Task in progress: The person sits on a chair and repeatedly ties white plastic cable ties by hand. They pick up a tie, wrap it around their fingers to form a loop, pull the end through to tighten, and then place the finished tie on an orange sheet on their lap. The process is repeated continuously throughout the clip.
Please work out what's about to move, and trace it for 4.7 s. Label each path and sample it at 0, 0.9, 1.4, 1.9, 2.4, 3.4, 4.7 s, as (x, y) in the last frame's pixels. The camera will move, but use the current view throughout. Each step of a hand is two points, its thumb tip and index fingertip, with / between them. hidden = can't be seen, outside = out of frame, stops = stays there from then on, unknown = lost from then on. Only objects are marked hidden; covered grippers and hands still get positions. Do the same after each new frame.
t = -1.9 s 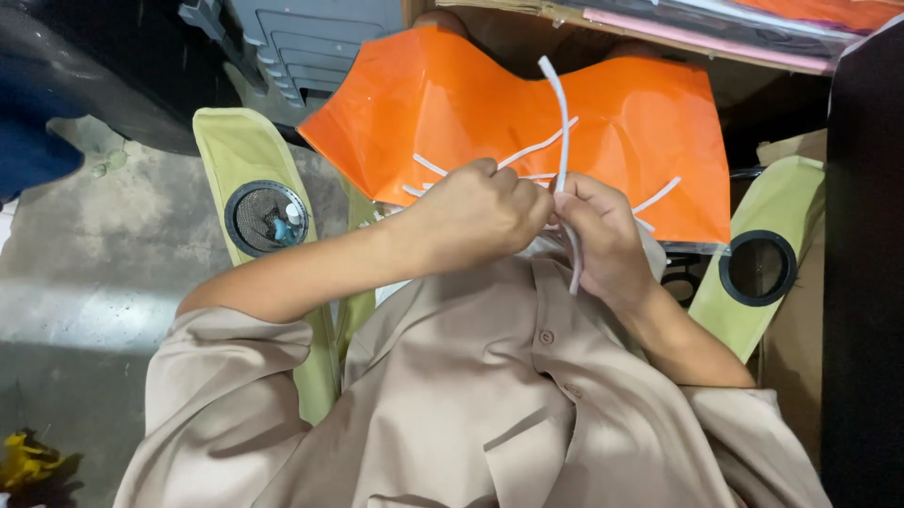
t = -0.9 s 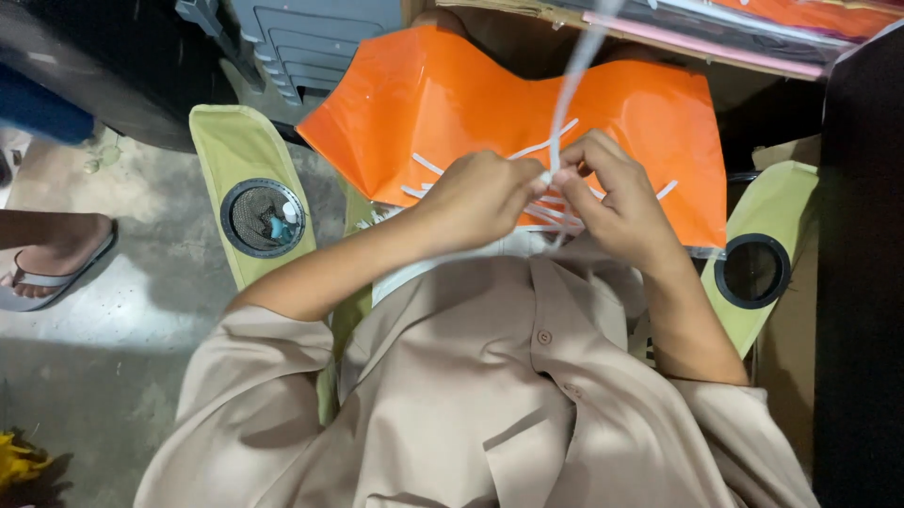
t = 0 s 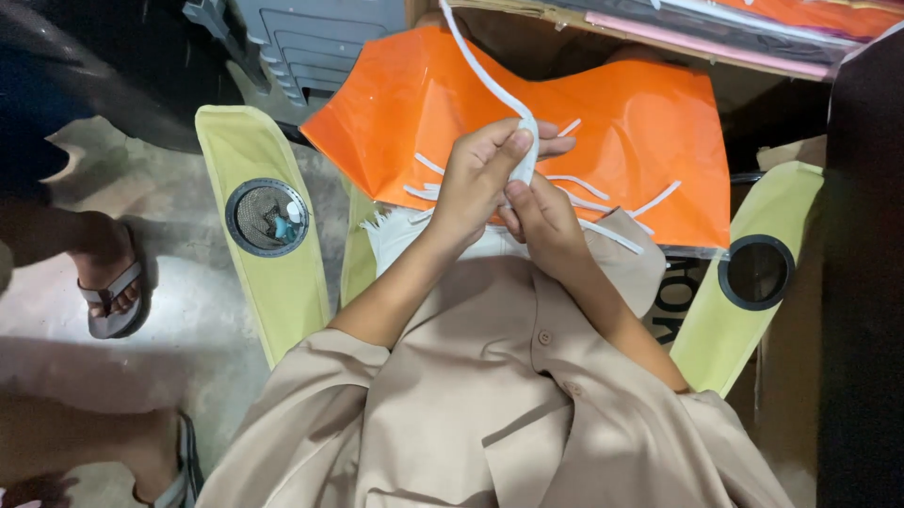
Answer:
white pipe-cleaner tie bundle: (524, 164) (510, 173) (514, 171) (531, 160) (523, 160) (486, 186) (477, 161)
left hand: (525, 132)/(559, 126) (519, 141)/(535, 140) (497, 145)/(509, 139) (531, 170)/(525, 204) (533, 162)/(540, 183) (525, 187)/(581, 168) (518, 169)/(544, 124)
right hand: (516, 179)/(505, 208) (508, 198)/(499, 231) (512, 196)/(506, 233) (520, 192)/(509, 228) (524, 193)/(511, 226) (509, 206)/(504, 224) (521, 175)/(531, 177)

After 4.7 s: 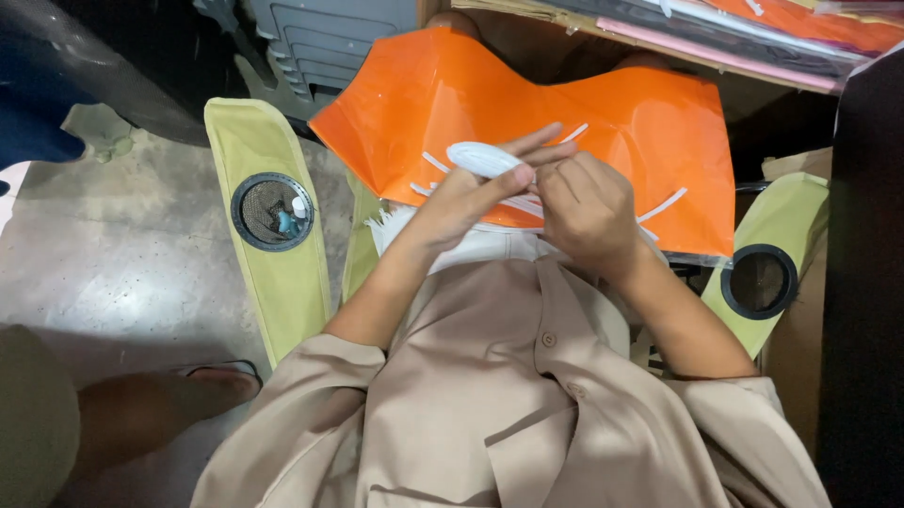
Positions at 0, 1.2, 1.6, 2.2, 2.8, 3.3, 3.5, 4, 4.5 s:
white pipe-cleaner tie bundle: (492, 162) (550, 177) (552, 175) (558, 220) (573, 220) (575, 156) (570, 173) (566, 191) (574, 243)
left hand: (533, 171)/(560, 127) (526, 175)/(528, 192) (530, 170)/(532, 193) (527, 217)/(531, 221) (556, 218)/(541, 225) (533, 169)/(556, 162) (521, 194)/(539, 195) (568, 192)/(550, 215) (574, 252)/(539, 254)
right hand: (534, 177)/(544, 180) (594, 216)/(609, 176) (601, 184)/(594, 170) (605, 202)/(589, 211) (609, 182)/(590, 199) (582, 162)/(573, 184) (577, 169)/(585, 188) (604, 187)/(609, 210) (601, 219)/(607, 243)

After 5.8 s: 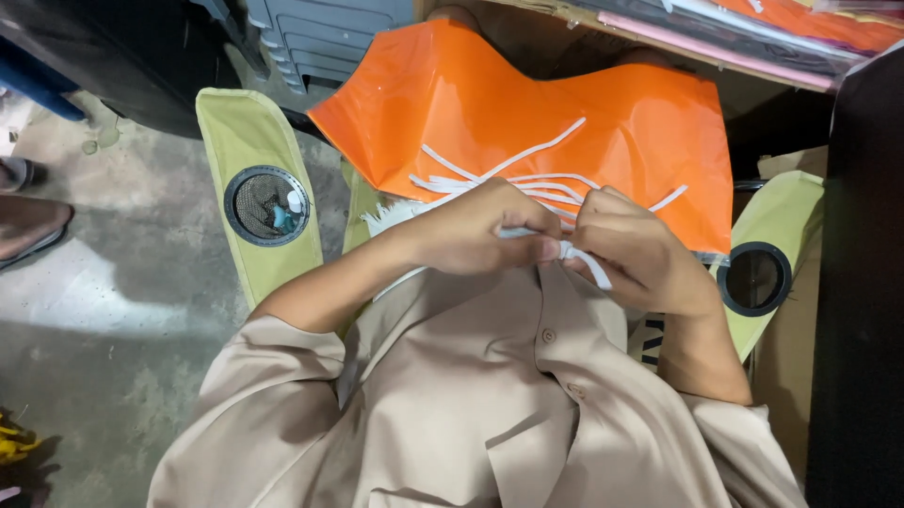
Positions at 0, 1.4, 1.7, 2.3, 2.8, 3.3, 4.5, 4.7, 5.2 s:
white pipe-cleaner tie bundle: (561, 247) (550, 222) (547, 163) (561, 202) (564, 204) (567, 204) (556, 214) stops
left hand: (558, 245)/(557, 262) (538, 222)/(544, 216) (549, 162)/(550, 143) (552, 205)/(538, 221) (548, 210)/(551, 207) (556, 213)/(560, 212) (553, 230)/(555, 248) (552, 231)/(549, 253) (547, 234)/(537, 255)
right hand: (558, 255)/(582, 268) (555, 221)/(559, 220) (571, 204)/(579, 204) (563, 210)/(566, 218) (575, 201)/(585, 226) (567, 200)/(576, 232) (574, 205)/(573, 239) (570, 213)/(570, 241) (560, 225)/(568, 213)

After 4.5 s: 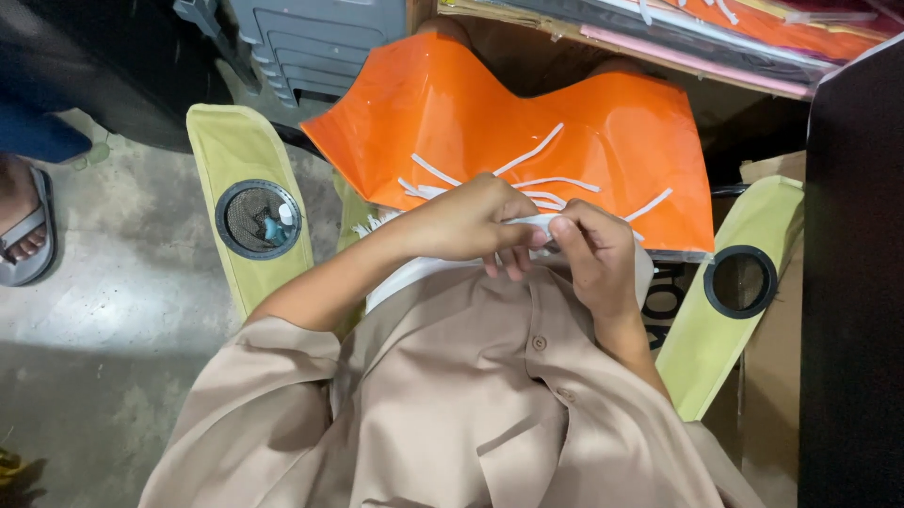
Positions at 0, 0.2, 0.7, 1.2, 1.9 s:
left hand: (537, 239)/(540, 257) (535, 241)/(534, 262) (531, 243)/(522, 264) (533, 238)/(523, 262) (540, 249)/(533, 268)
right hand: (557, 215)/(558, 247) (553, 223)/(554, 250) (542, 235)/(551, 222) (548, 226)/(557, 239) (559, 223)/(551, 233)

